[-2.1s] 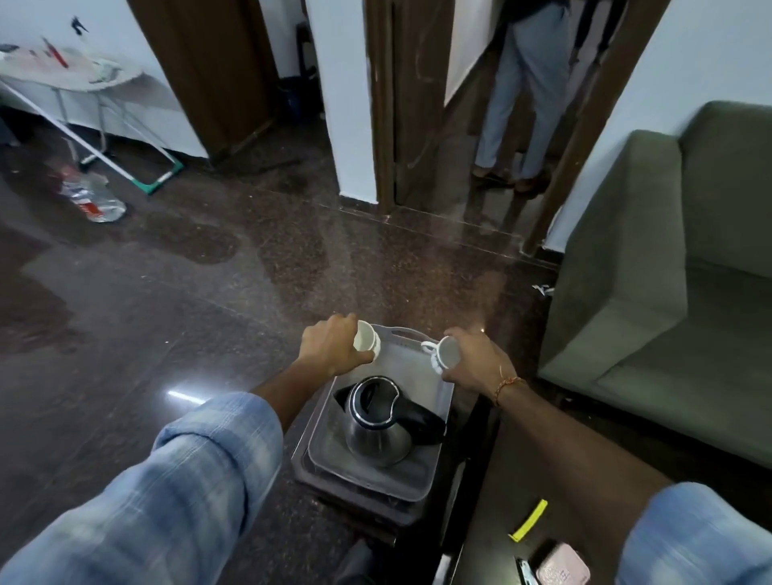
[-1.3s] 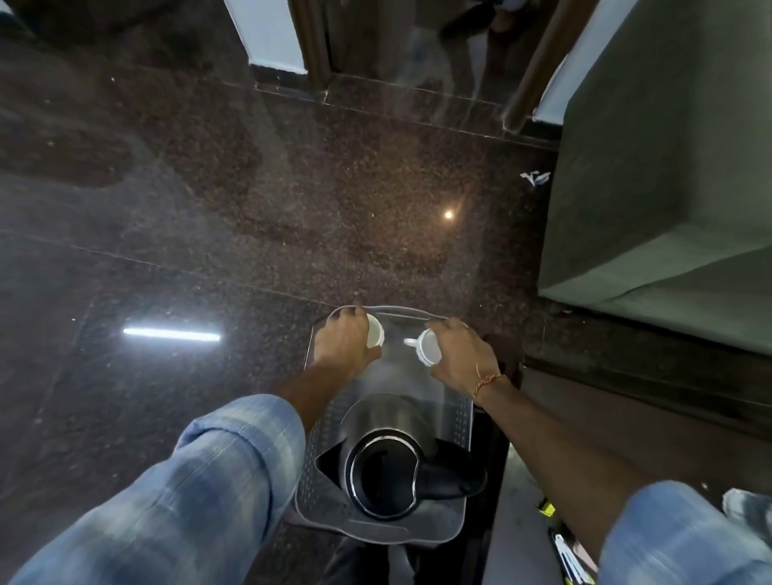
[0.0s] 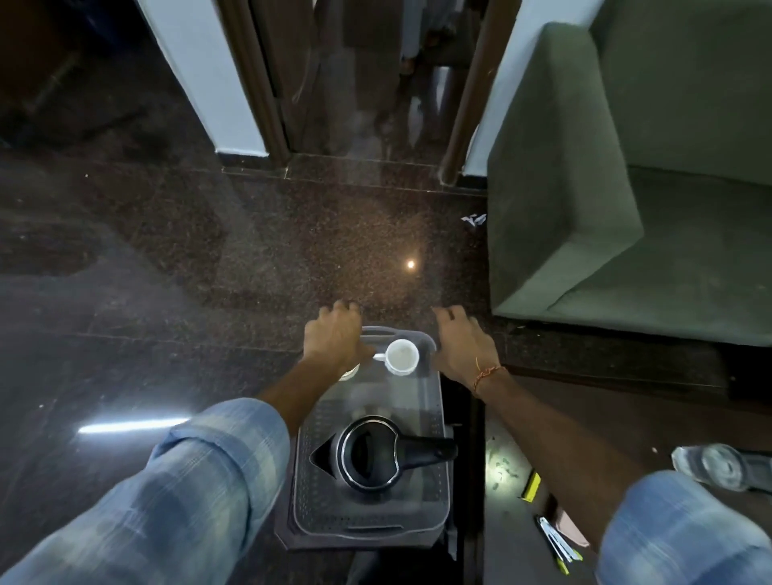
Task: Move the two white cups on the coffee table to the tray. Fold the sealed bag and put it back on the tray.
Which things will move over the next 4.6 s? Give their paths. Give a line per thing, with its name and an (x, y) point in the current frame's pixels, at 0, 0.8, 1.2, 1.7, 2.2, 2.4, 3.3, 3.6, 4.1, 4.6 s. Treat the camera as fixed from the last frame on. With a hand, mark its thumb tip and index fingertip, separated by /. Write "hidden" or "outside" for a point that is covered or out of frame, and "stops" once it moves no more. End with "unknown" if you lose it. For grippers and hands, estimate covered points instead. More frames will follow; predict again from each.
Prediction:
clear zip bag with blue seal: hidden outside outside outside outside outside outside outside outside (666, 492)
left hand: (377, 348)/(350, 315) outside outside outside outside outside outside outside outside (624, 515)/(594, 494)
right hand: (431, 349)/(436, 312) outside outside outside outside outside outside outside outside (725, 477)/(736, 486)

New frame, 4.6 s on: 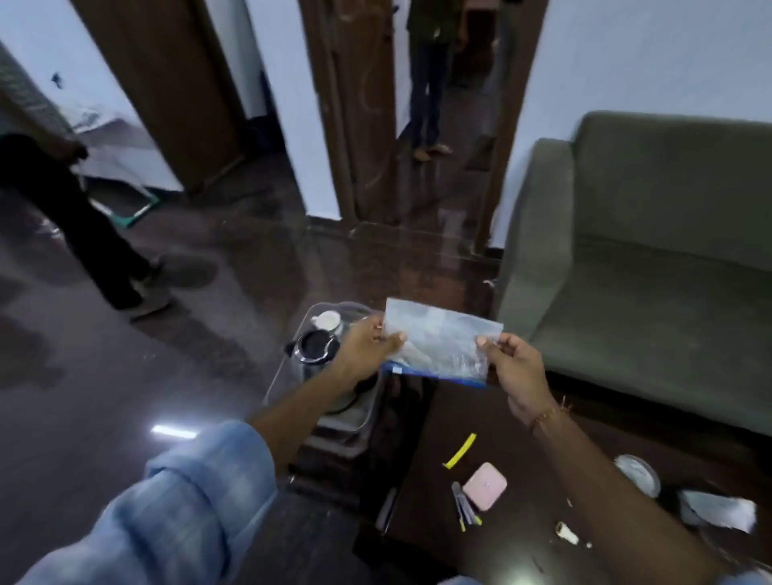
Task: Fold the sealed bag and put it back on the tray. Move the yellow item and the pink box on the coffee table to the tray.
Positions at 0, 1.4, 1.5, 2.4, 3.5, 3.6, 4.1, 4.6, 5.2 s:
clear zip bag with blue seal: (440, 343) (311, 408) stops
yellow plastic strip: (460, 451) (460, 451) (460, 451) (460, 451) (460, 451) (460, 451) (463, 450) (467, 408) (329, 306)
small pink box: (484, 486) (484, 486) (484, 486) (484, 486) (484, 486) (484, 484) (482, 484) (513, 453) (424, 341)
left hand: (403, 336)/(398, 334) (286, 390)/(281, 400) (287, 393)/(282, 399) (380, 420)/(384, 419) (450, 455)/(452, 448) (449, 459)/(449, 450) (455, 461)/(450, 457) (451, 418)/(451, 416) (303, 314)/(312, 309)
right hand: (478, 342)/(479, 343) (338, 400)/(339, 400) (339, 400)/(341, 403) (433, 428)/(437, 432) (484, 469)/(516, 479) (474, 465)/(510, 476) (467, 473)/(498, 482) (491, 445)/(522, 450) (409, 359)/(429, 333)

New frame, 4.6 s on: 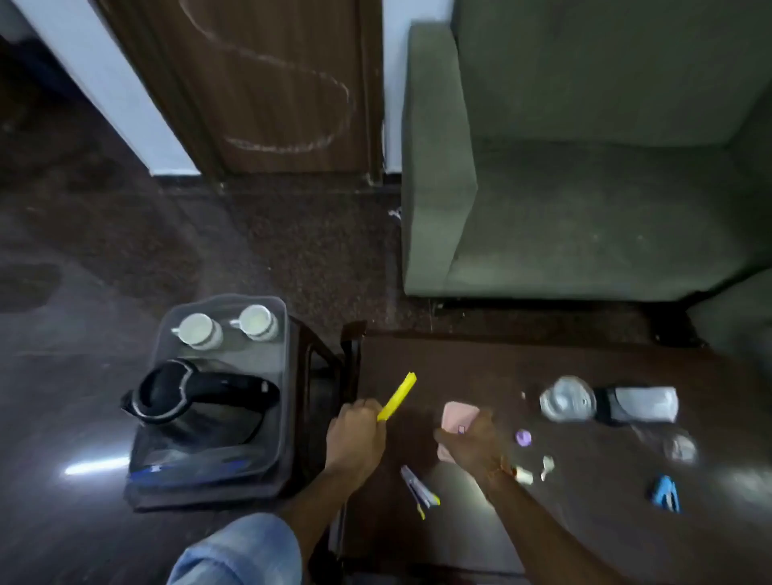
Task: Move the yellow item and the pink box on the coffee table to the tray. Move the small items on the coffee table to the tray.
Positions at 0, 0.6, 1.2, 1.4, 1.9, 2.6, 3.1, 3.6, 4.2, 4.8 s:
yellow plastic strip: (397, 396) (160, 337) (103, 369) (141, 357) (205, 352) (218, 363) stops
small pink box: (457, 426) (319, 344) (225, 326) (233, 332) (244, 352) (252, 359) stops
left hand: (380, 419)/(380, 414) (107, 368)/(125, 351) (51, 402)/(74, 384) (95, 375)/(111, 368) (163, 353)/(175, 352) (178, 365)/(185, 368) (147, 334)/(164, 324) (306, 332)/(300, 327) (485, 427)/(489, 405) (546, 458)/(547, 444)
right hand: (432, 433)/(467, 422) (300, 381)/(322, 331) (222, 356)/(228, 315) (228, 357)/(234, 318) (235, 362)/(246, 339) (253, 359)/(261, 347) (285, 348)/(297, 327) (455, 354)/(468, 328) (636, 468)/(645, 458) (644, 484)/(634, 473)

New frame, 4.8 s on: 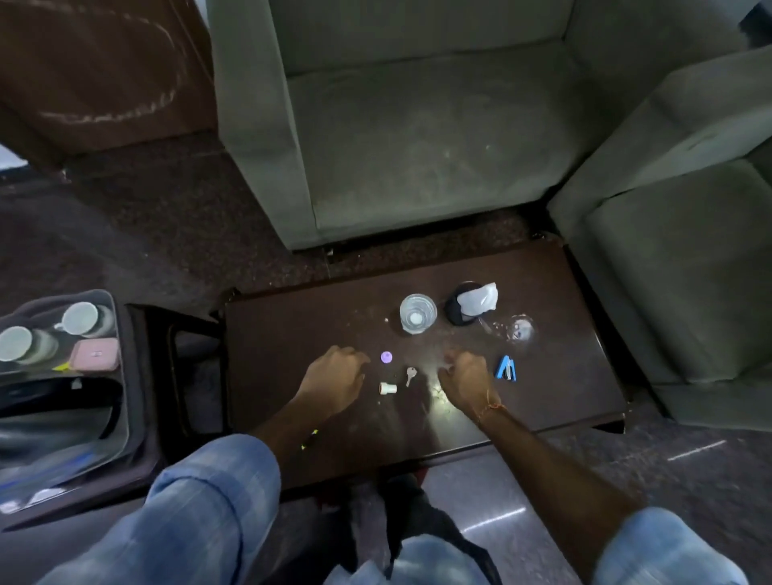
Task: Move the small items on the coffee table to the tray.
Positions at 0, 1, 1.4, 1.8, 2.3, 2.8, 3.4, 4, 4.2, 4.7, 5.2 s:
small bottle with cream cap: (387, 388) (390, 389) (391, 389) (366, 395) (251, 436) (62, 479) outside outside outside (19, 390) outside
small silver key: (410, 375) (407, 377) (411, 374) (406, 386) (310, 370) (133, 388) outside hidden hidden hidden (5, 361)
left hand: (362, 372)/(369, 359) (383, 395)/(382, 384) (383, 396)/(381, 384) (362, 400)/(358, 387) (253, 449)/(244, 427) (60, 495)/(54, 470) outside outside outside (6, 391)/(15, 389) outside
right hand: (444, 370)/(443, 362) (410, 372)/(404, 366) (413, 372)/(410, 365) (419, 392)/(418, 383) (322, 376)/(319, 374) (154, 388)/(146, 387) outside outside (15, 353)/(19, 358) (39, 352)/(44, 355) (12, 343)/(16, 348)

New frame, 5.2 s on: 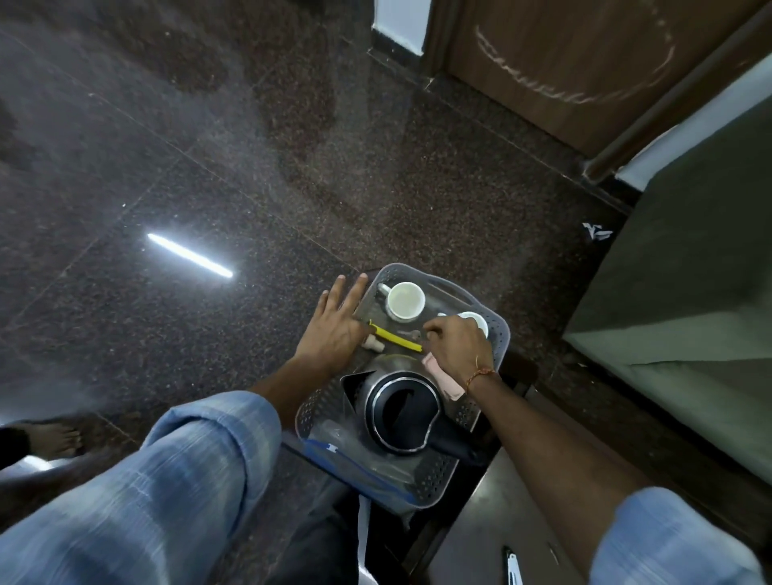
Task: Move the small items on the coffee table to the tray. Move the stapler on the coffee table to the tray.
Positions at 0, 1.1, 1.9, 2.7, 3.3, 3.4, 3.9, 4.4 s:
white and yellow stapler: (513, 568) (513, 568) (513, 568) (513, 571) outside outside (466, 577) (445, 484)
small purple bottle: outside outside outside outside outside outside outside (642, 550)
left hand: (374, 341)/(375, 329) outside outside outside/(512, 573) outside outside outside (405, 517)/(435, 477)
right hand: (434, 330)/(422, 328) outside outside outside outside outside outside (647, 565)/(627, 550)

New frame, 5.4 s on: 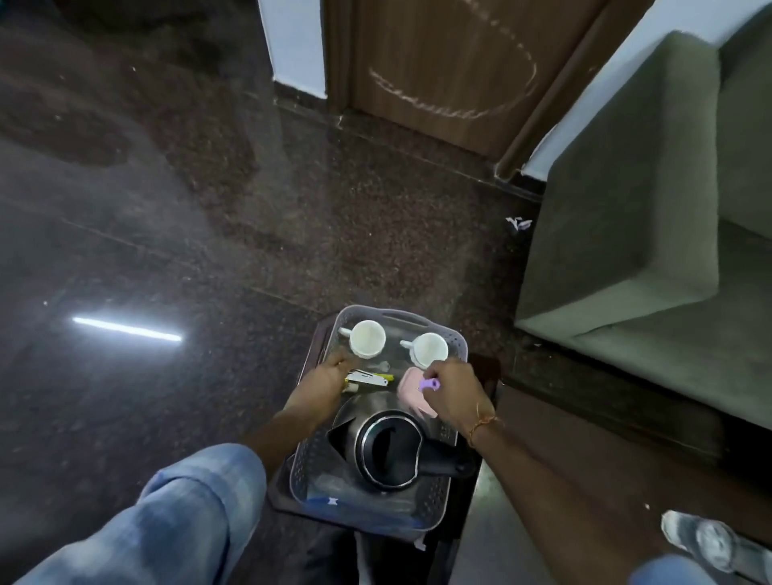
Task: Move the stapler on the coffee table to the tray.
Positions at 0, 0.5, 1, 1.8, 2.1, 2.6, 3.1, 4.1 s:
left hand: (343, 392)/(363, 366) (349, 383)/(367, 354) (353, 387)/(371, 355) (738, 501)/(739, 473) outside outside outside outside
right hand: (432, 389)/(426, 383) (423, 387)/(422, 376) (442, 391)/(439, 377) outside outside outside outside outside

